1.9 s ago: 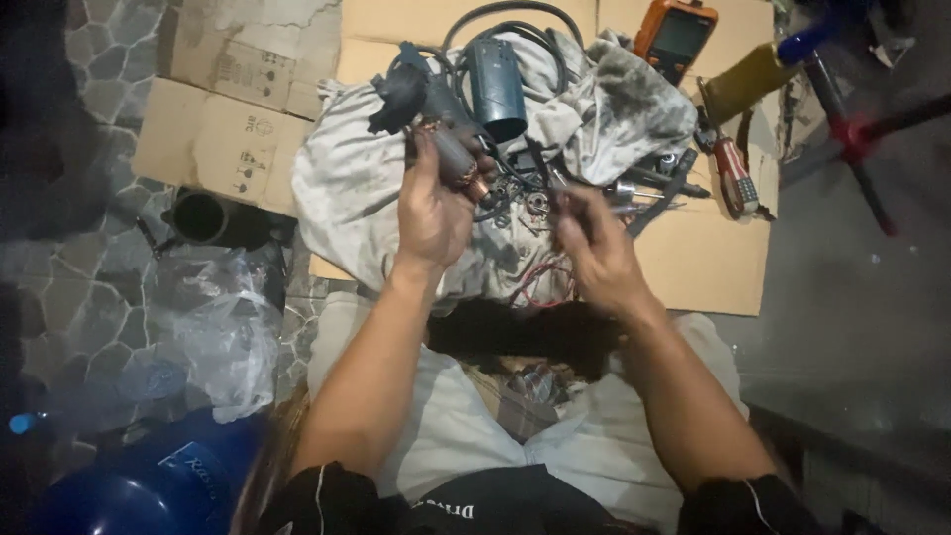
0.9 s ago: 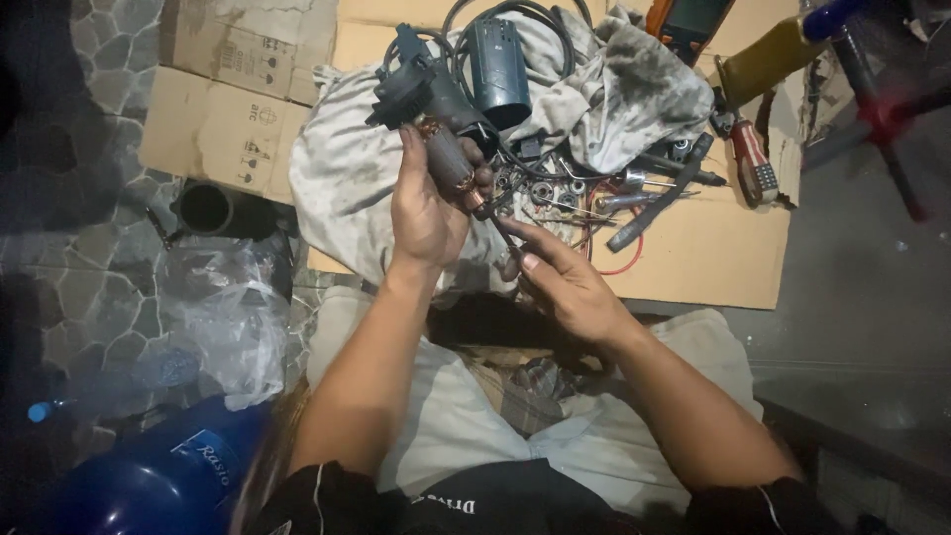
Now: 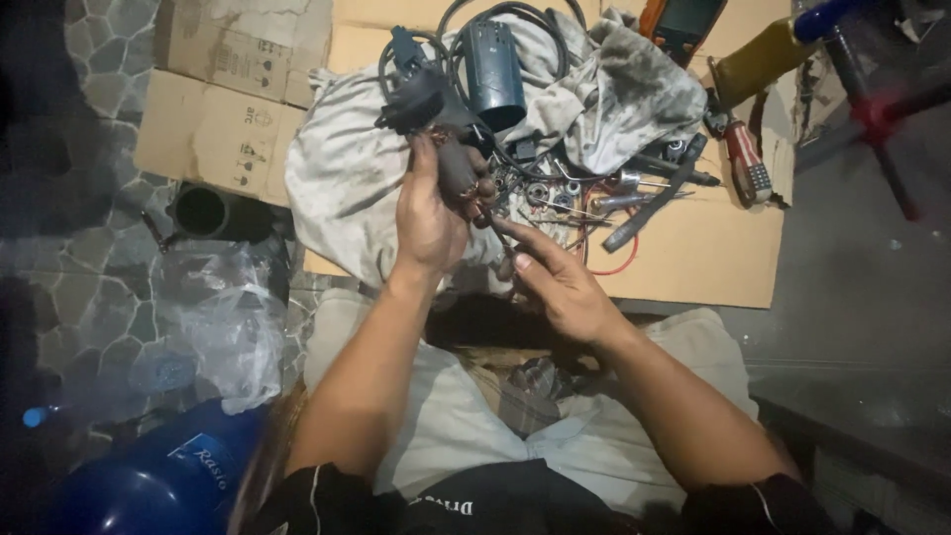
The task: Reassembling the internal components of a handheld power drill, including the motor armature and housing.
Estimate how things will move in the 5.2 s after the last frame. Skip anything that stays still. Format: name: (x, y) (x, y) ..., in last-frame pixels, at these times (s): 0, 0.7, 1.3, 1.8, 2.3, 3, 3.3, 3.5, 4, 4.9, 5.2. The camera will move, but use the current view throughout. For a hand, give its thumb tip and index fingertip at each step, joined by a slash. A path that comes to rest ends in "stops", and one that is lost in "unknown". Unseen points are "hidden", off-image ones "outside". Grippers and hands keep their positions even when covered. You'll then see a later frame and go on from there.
motor armature with black end plate: (450, 162) (438, 159) (433, 159) (433, 160) (439, 161) (434, 164) (457, 171) (476, 182) (511, 206) (519, 215) (521, 208)
flat metal file with red handle: (513, 259) (514, 259) (510, 261) (510, 262) (510, 260) (511, 263) (538, 236) (552, 226) (562, 223) (563, 223) (559, 230)
left hand: (410, 136)/(473, 155) (399, 135)/(453, 152) (439, 144)/(462, 156) (439, 142)/(462, 152) (449, 146)/(475, 159) (429, 146)/(454, 153) (420, 154)/(468, 150) (444, 176)/(488, 169) (490, 197)/(514, 190) (500, 204)/(521, 195) (497, 204)/(517, 189)
right hand: (522, 259)/(497, 223) (529, 268)/(501, 233) (530, 267)/(503, 232) (525, 267)/(500, 232) (526, 269)/(502, 232) (530, 273)/(501, 239) (556, 252)/(535, 209) (569, 239)/(554, 196) (563, 236)/(551, 198) (569, 239)/(558, 198) (566, 240)/(558, 189)

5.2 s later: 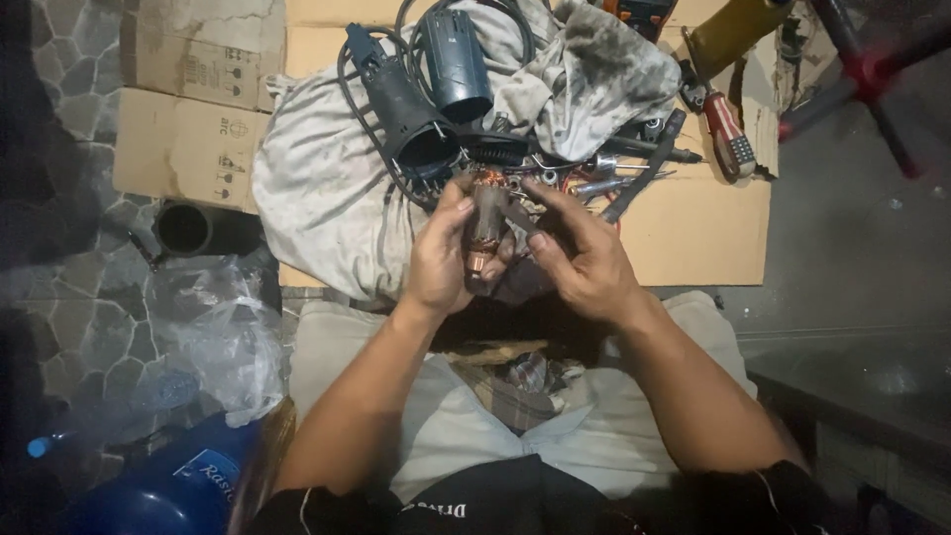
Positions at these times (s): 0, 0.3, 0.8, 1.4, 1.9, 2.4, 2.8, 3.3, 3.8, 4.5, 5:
motor armature with black end plate: (489, 207) (494, 206) (497, 211) (495, 210) (483, 205) (438, 195) (417, 178) (424, 181) (436, 179) (434, 179) (418, 177)
flat metal file with red handle: (528, 227) (524, 236) (530, 237) (531, 229) (542, 209) (521, 235) (491, 268) (490, 269) (493, 262) stops
left hand: (463, 204)/(484, 187) (508, 254)/(488, 182) (512, 235)/(492, 181) (515, 226)/(494, 184) (467, 200)/(483, 185) (417, 174)/(438, 176) (384, 156)/(405, 147) (395, 154)/(417, 152) (403, 156)/(431, 158) (404, 159)/(431, 155) (393, 153)/(413, 150)
right hand: (535, 237)/(523, 185) (532, 247)/(522, 189) (531, 246)/(524, 193) (539, 238)/(524, 195) (561, 224)/(537, 195) (540, 248)/(516, 215) (507, 264)/(481, 225) (499, 264)/(479, 223) (501, 259)/(483, 223) stops

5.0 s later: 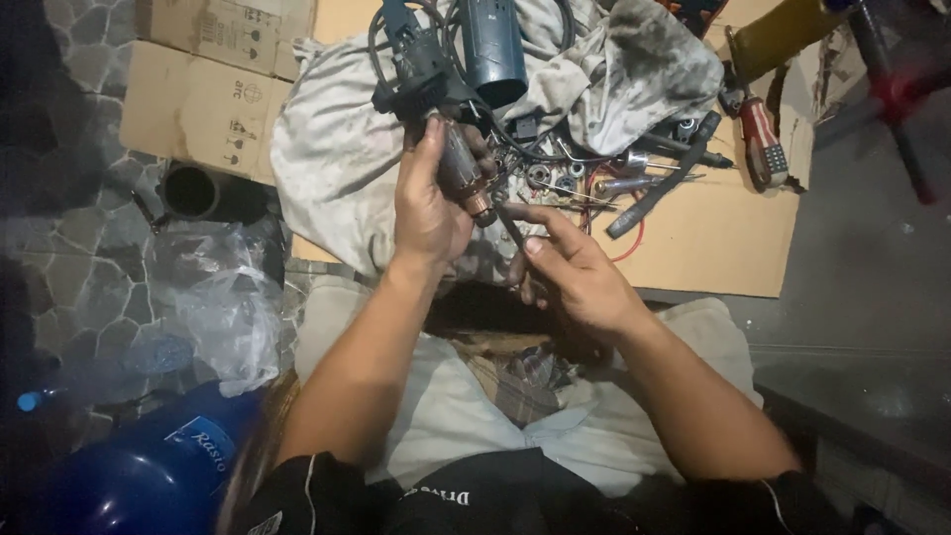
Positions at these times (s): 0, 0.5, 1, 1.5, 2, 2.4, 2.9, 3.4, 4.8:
motor armature with black end plate: (453, 153) (456, 153) (461, 156) (466, 157) (456, 153) (461, 159) (459, 161) (448, 161) (477, 148)
flat metal file with red handle: (520, 245) (518, 247) (515, 246) (516, 245) (516, 247) (518, 248) (516, 248) (521, 243) (526, 170)
left hand: (430, 126)/(449, 124) (432, 123)/(465, 126) (433, 128)/(466, 135) (441, 128)/(469, 136) (429, 131)/(451, 122) (437, 134)/(456, 125) (432, 137)/(460, 124) (420, 131)/(457, 120) (480, 170)/(478, 133)
right hand: (533, 242)/(513, 210) (530, 245)/(509, 212) (528, 246)/(506, 207) (526, 245)/(509, 204) (531, 250)/(514, 213) (533, 247)/(513, 211) (527, 249)/(508, 212) (541, 246)/(517, 225) (540, 172)/(522, 134)

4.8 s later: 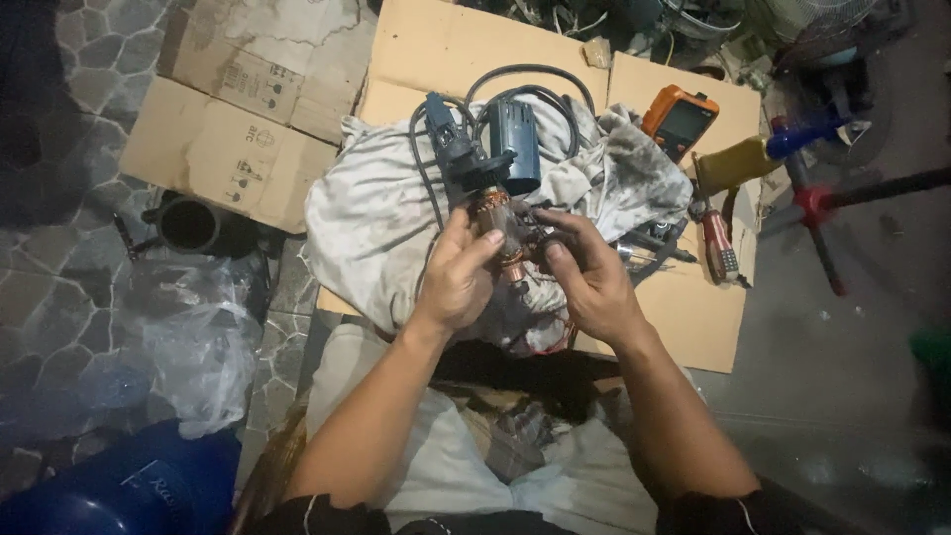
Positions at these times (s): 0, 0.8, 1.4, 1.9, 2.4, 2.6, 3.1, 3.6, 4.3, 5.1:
motor armature with black end plate: (496, 220) (505, 237) (522, 249) (525, 261) (519, 252) (506, 249) (523, 232) (518, 235) (523, 233) (528, 234)
flat metal file with red handle: (539, 242) (574, 241) (573, 250) (594, 259) (588, 239) (579, 236) (567, 254) (568, 263) stops
left hand: (499, 239)/(497, 206) (521, 259)/(507, 222) (536, 300)/(522, 210) (539, 317)/(514, 214) (529, 295)/(511, 215) (484, 249)/(522, 236) (532, 257)/(520, 191) (522, 280)/(499, 201) (537, 277)/(517, 202) (542, 280)/(529, 202)
right hand: (553, 246)/(537, 212) (593, 248)/(576, 215) (591, 264)/(572, 246) (583, 264)/(570, 253) (596, 249)/(583, 232) (584, 252)/(572, 233) (567, 266)/(559, 244) (564, 275)/(551, 256) (556, 276)/(549, 256) (555, 279)/(543, 259)

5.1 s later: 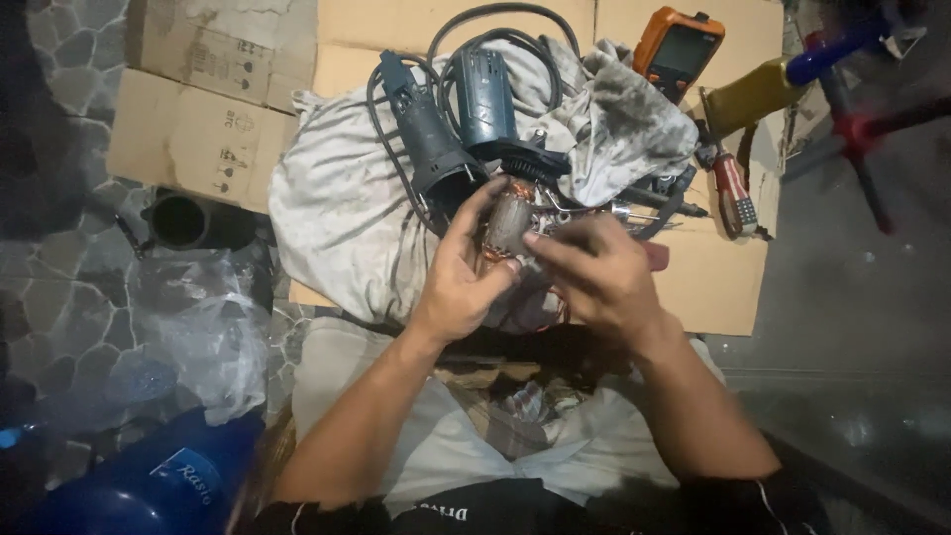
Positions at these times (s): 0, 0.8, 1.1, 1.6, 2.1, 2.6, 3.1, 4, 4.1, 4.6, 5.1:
motor armature with black end plate: (508, 218) (509, 226) (508, 228) (507, 226) (506, 225) (505, 224) (502, 218) (498, 200) stops
flat metal file with red handle: (557, 245) (568, 231) (567, 237) (562, 239) (561, 239) (560, 237) (558, 233) (550, 220) stops
left hand: (527, 269)/(508, 182) (519, 274)/(507, 188) (515, 273)/(506, 189) (516, 276)/(506, 192) (518, 275)/(509, 191) (518, 273)/(503, 190) (512, 265)/(499, 182) (513, 252)/(498, 168) (513, 251)/(497, 162) (511, 254)/(491, 169) (512, 255)/(491, 174)
right hand: (544, 264)/(527, 245) (552, 248)/(539, 224) (549, 253)/(533, 231) (539, 259)/(528, 236) (539, 260)/(524, 235) (537, 255)/(526, 235) (535, 246)/(520, 225) (527, 230)/(513, 210) stops

